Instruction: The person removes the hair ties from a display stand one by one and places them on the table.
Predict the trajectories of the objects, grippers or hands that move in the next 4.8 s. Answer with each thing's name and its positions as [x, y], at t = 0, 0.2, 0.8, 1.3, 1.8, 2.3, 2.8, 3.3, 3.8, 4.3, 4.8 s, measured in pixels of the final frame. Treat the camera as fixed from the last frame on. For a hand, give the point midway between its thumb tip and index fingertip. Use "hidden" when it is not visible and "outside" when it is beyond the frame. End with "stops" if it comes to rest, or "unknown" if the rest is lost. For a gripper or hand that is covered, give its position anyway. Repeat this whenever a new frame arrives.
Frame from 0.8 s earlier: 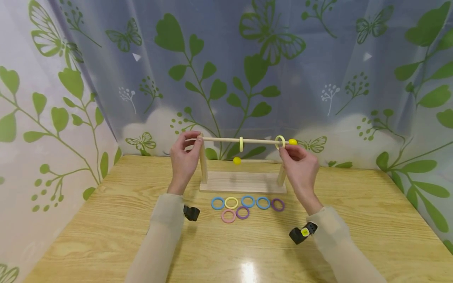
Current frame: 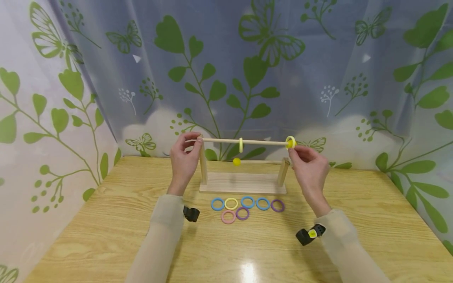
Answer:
yellow hair tie: [291, 142] [292, 142] [294, 143] [299, 145] [300, 149] [299, 154] [295, 161] [290, 168] [283, 175] [278, 183] [273, 189]
right hand: [288, 147] [289, 147] [291, 148] [295, 150] [296, 153] [297, 158] [295, 165] [292, 168] [287, 173] [282, 180] [277, 186]

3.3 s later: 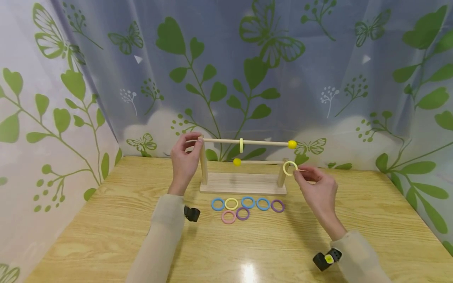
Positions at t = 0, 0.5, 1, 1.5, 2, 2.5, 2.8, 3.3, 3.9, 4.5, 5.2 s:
yellow hair tie: [290, 168] [284, 175] [278, 183] [273, 189] [268, 196] [263, 204] [261, 207] [260, 211] [258, 215] stops
right hand: [292, 169] [287, 174] [282, 181] [277, 186] [272, 192] [267, 199] [265, 201] [263, 203] [261, 208] [261, 208] [262, 200]

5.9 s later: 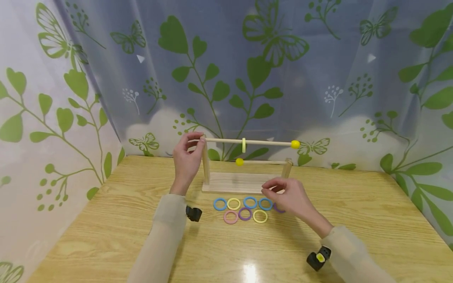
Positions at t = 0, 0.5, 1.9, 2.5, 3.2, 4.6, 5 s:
yellow hair tie: [243, 145] [243, 145] [243, 145] [243, 145] [244, 145] [248, 142] [255, 141]
right hand: [260, 188] [259, 181] [249, 158] [245, 154] [242, 151] [248, 147] [255, 145]

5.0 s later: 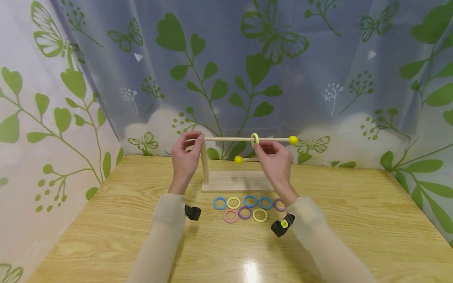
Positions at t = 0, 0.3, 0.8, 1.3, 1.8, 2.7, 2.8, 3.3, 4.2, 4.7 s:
yellow hair tie: [255, 140] [261, 140] [271, 140] [279, 140] [285, 139] [292, 138] [294, 139] [300, 143] [299, 162] [290, 185]
right hand: [255, 144] [261, 144] [270, 143] [279, 143] [283, 143] [291, 142] [292, 142] [298, 146] [300, 163] [292, 184]

